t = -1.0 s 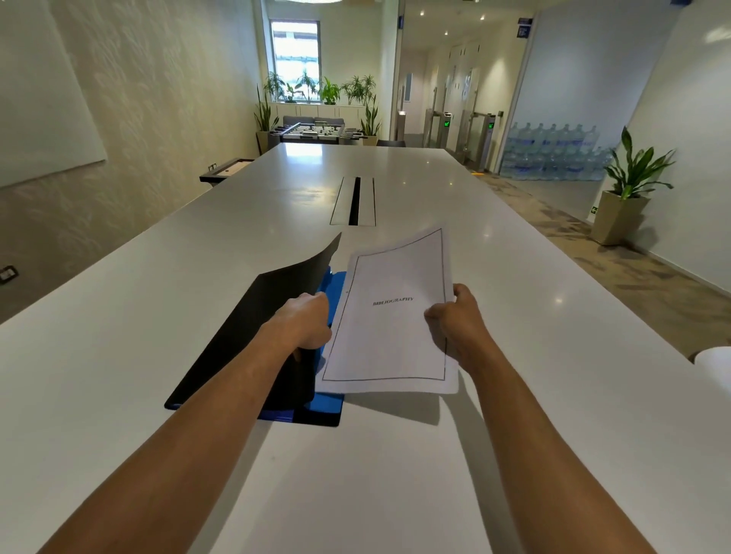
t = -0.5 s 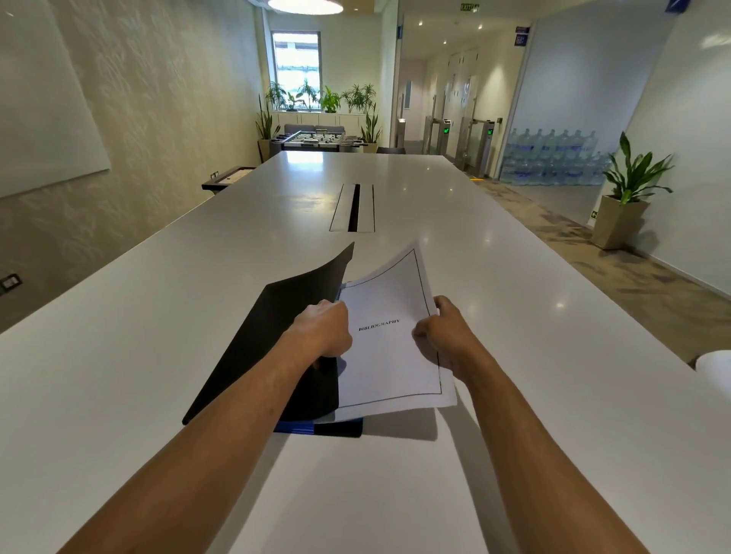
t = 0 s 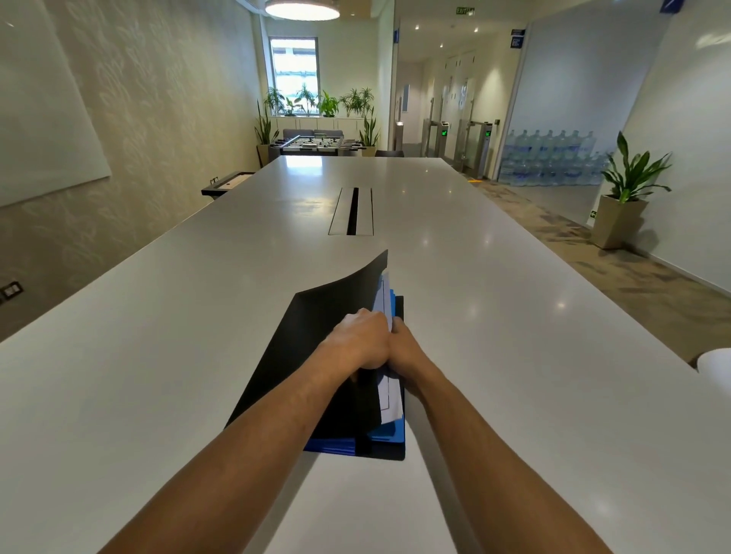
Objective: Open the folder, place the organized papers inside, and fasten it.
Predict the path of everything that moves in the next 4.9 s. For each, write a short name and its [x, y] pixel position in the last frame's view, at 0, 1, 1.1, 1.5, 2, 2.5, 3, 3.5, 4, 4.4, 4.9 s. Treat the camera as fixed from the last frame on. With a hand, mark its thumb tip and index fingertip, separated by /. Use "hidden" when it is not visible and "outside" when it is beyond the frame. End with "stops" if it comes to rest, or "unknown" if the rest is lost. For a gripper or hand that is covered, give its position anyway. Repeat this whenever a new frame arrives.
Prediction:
black and blue folder: [326, 368] [334, 364] [336, 364] [336, 367] [336, 366] [336, 366] [335, 366] [337, 366] [342, 354] [342, 307] [325, 273]
white printed papers: [384, 360] [388, 432] [392, 436] hidden hidden hidden hidden hidden hidden hidden hidden
left hand: [382, 341]/[380, 322] [389, 333]/[393, 316] [393, 335]/[396, 315] [408, 364]/[380, 351] [389, 361]/[382, 335] [387, 362]/[385, 350] [385, 359]/[385, 348] [321, 350]/[291, 330] [290, 339]/[283, 326] [298, 314]/[290, 299] [283, 285]/[278, 279]
right hand: [367, 333]/[373, 327] [376, 350]/[380, 342] [385, 342]/[389, 333] [420, 339]/[429, 323] [393, 359]/[388, 349] [391, 353]/[387, 349] [393, 356]/[390, 350] [382, 367]/[405, 368] [389, 352]/[404, 343] [383, 319]/[399, 299] [352, 283]/[366, 273]

